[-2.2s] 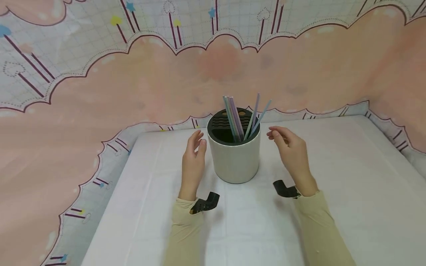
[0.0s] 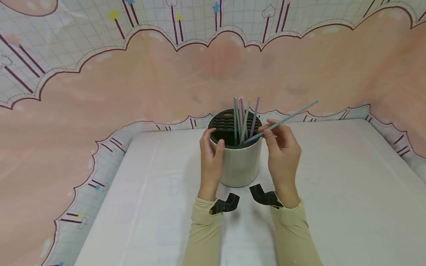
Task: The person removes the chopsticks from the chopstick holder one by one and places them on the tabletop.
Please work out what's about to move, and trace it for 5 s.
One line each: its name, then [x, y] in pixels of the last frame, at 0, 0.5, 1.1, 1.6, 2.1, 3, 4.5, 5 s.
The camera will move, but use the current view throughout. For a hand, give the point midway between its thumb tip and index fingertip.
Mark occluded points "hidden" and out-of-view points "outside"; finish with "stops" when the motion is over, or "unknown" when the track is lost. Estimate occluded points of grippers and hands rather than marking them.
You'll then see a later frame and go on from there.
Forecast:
light blue straw-like chopstick: [280, 123] [316, 124] [312, 130] [283, 148] [275, 158] [272, 167] hidden hidden
purple straw-like chopstick: [255, 117] [255, 117] [255, 117] [255, 117] [255, 117] [255, 117] [258, 119] [264, 121]
right hand: [262, 125] [303, 122] [307, 124] [279, 137] [272, 151] [270, 156] [247, 134] [248, 133]

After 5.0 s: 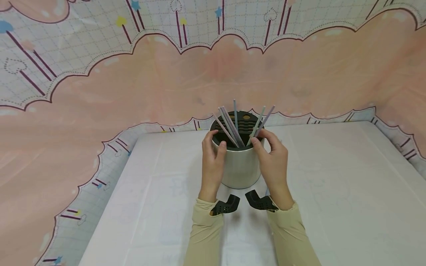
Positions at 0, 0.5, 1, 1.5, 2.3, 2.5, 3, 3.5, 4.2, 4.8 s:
purple straw-like chopstick: [264, 123] [279, 125] [333, 127] [299, 144] [282, 167] stops
pale green straw-like chopstick: [257, 125] [257, 125] [257, 125] [257, 125] [257, 125] [257, 125] [257, 125] [257, 125] [266, 120] [267, 123]
right hand: [250, 134] [264, 128] [325, 124] [307, 131] [281, 157] [279, 159] [280, 154] [279, 130] [260, 124] [255, 127]

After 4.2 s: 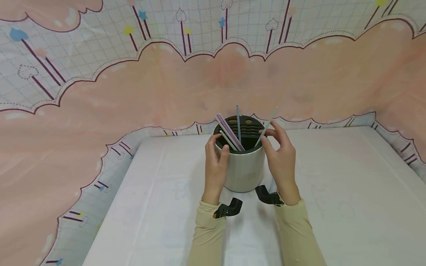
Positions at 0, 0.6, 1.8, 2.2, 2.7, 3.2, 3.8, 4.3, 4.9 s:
pale green straw-like chopstick: [266, 127] [266, 129] [326, 142] [300, 159] [292, 175] [287, 175] [286, 181] stops
right hand: [261, 129] [256, 132] [337, 140] [311, 145] [293, 158] [288, 161] [288, 155] [281, 142] [247, 142]

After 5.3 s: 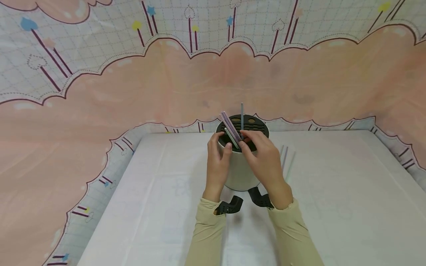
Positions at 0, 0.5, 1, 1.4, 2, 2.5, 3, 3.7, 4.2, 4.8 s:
pink straw-like chopstick: [233, 129] [231, 129] [243, 123] [287, 114] [338, 139] [303, 170] [296, 176] [291, 180] stops
right hand: [237, 137] [234, 139] [243, 131] [279, 114] [338, 134] [310, 151] [298, 160] [292, 162] [291, 144] [265, 133]

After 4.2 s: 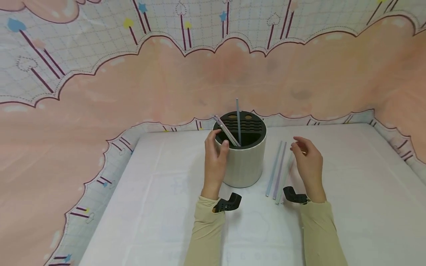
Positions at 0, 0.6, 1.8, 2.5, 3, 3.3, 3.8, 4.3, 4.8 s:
light blue straw-like chopstick: [238, 122] [238, 122] [241, 123] [325, 108] [318, 143] [304, 160] [299, 169] [297, 173] [295, 172]
right hand: [289, 140] [262, 130] [235, 126] [316, 103] [324, 127] [309, 138] [300, 151] [298, 159] [297, 159]

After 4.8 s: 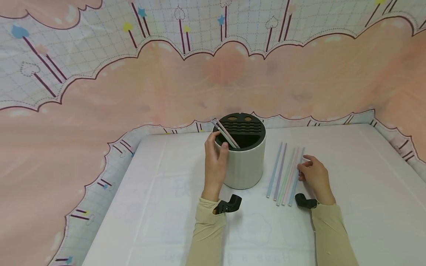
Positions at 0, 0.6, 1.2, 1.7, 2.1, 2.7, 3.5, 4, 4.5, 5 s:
pink straw-like chopstick: [228, 133] [228, 133] [228, 133] [228, 133] [227, 133] [247, 120] [340, 106] [324, 134] [309, 168] [302, 177]
right hand: [297, 160] [300, 142] [259, 138] [229, 138] [228, 144] [241, 129] [330, 107] [321, 128] [308, 151] [302, 164]

